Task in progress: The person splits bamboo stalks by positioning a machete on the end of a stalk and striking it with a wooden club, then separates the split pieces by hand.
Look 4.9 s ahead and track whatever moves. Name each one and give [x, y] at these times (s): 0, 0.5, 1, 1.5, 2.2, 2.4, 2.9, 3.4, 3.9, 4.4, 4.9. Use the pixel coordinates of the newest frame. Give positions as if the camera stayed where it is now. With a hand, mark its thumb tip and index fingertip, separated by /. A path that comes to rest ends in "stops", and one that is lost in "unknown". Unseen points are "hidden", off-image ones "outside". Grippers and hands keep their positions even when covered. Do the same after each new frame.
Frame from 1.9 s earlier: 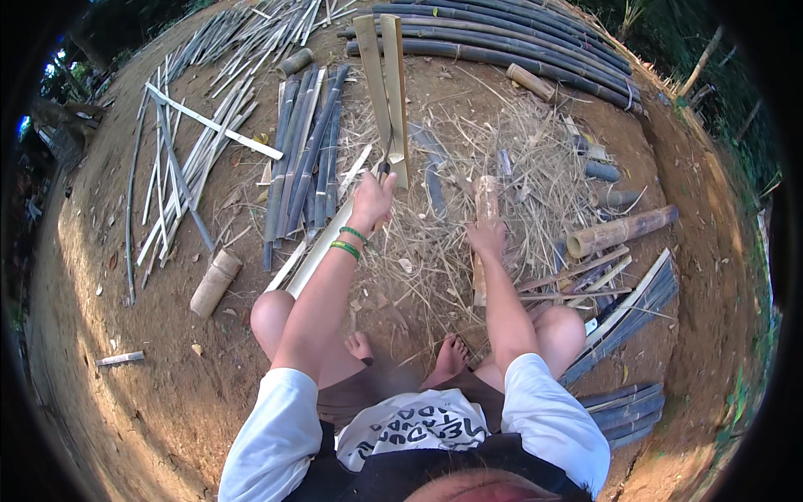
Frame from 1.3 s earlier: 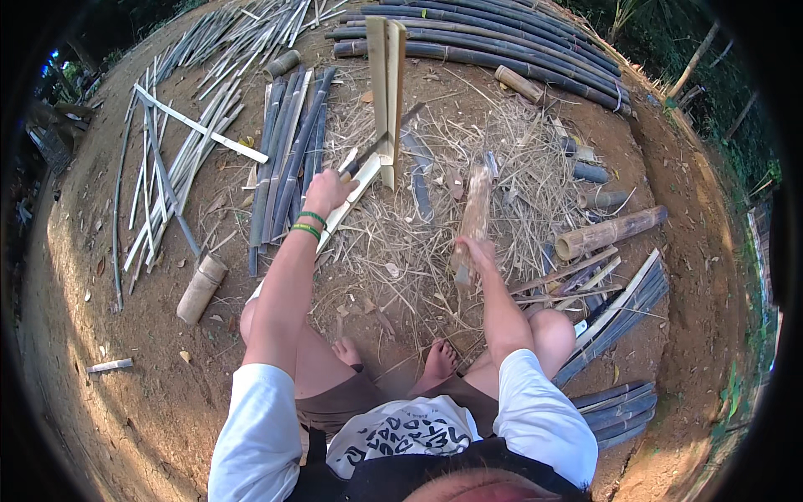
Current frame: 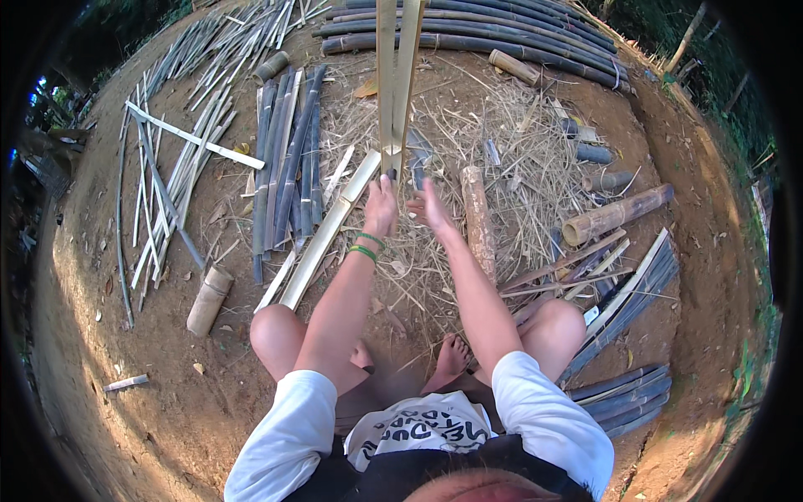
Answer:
machete with wooden handle: [389, 166] [416, 231] [417, 232] [411, 225] [536, 248] [536, 260] stops
narrow split bamboo strip: [386, 78] [403, 135] [381, 141] [359, 138] [345, 145] [341, 148] [350, 153] [334, 130] [369, 151] [570, 213] [592, 277]
narrow split bamboo strip: [406, 78] [427, 129] [412, 130] [501, 208] [501, 208] [501, 208] [511, 229] [477, 199] [419, 194] [590, 235] [596, 286]
left hand: [395, 176]/[391, 187] [396, 105]/[365, 87] [391, 89]/[385, 94] [345, 86]/[346, 94] [305, 90]/[312, 94] [303, 93]/[313, 106] [304, 94]/[312, 101] outside/[321, 21] outside/[361, 13] [405, 47]/[389, 53] [312, 152]/[308, 157]
right hand: [425, 191]/[424, 194] [404, 243]/[414, 249] [415, 264]/[421, 259] [405, 264]/[412, 268] [513, 258]/[521, 266] [476, 218]/[483, 228] [479, 229]/[486, 234] [440, 259]/[454, 254] [387, 300]/[409, 269] [523, 258]/[547, 257] [547, 294]/[566, 303]

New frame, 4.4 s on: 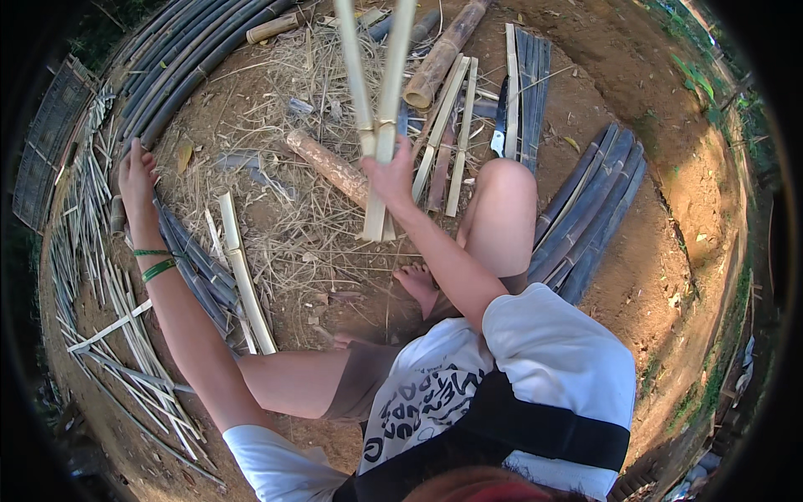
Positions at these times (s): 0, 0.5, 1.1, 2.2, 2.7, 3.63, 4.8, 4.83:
machete with wooden handle: [403, 125] [403, 125] [403, 125] [403, 125] [400, 146] [296, 131] [191, 266] [192, 268]
narrow split bamboo strip: [359, 94] [457, 113] [437, 130] stops
narrow split bamboo strip: [391, 90] [468, 116] [460, 131] stops
wide pale bamboo slat: [243, 276] [243, 276] [243, 276] [243, 276] [242, 275] [191, 289] [224, 220] [225, 221]
left hand: [136, 138]/[140, 146] [175, 255]/[179, 259] [241, 344]/[243, 347] [347, 339]/[348, 346] [340, 347]/[346, 352] [164, 363]/[164, 361] [196, 245]/[177, 248] [196, 246]/[177, 249]
right hand: [367, 162]/[389, 140] [440, 160]/[463, 152] [446, 151]/[467, 140] [358, 198]/[369, 163] [388, 178]/[406, 159] [307, 157]/[316, 170] [315, 295]/[325, 298] [316, 295]/[325, 299]

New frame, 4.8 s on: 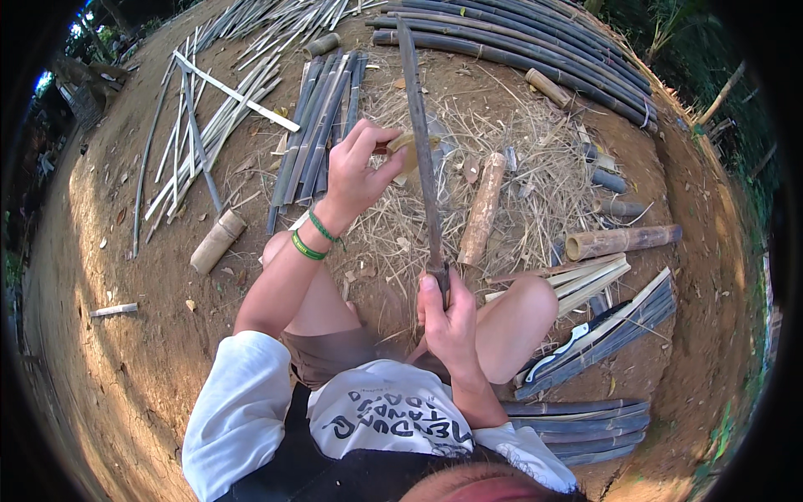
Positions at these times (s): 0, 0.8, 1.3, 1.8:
machete with wooden handle: [424, 166] [417, 174] [415, 174] [408, 172]
left hand: [404, 149]/[396, 133] [395, 159]/[405, 138] stops
right hand: [427, 277]/[423, 285] [425, 286]/[420, 294] [424, 287]/[419, 294] [413, 287]/[415, 289]

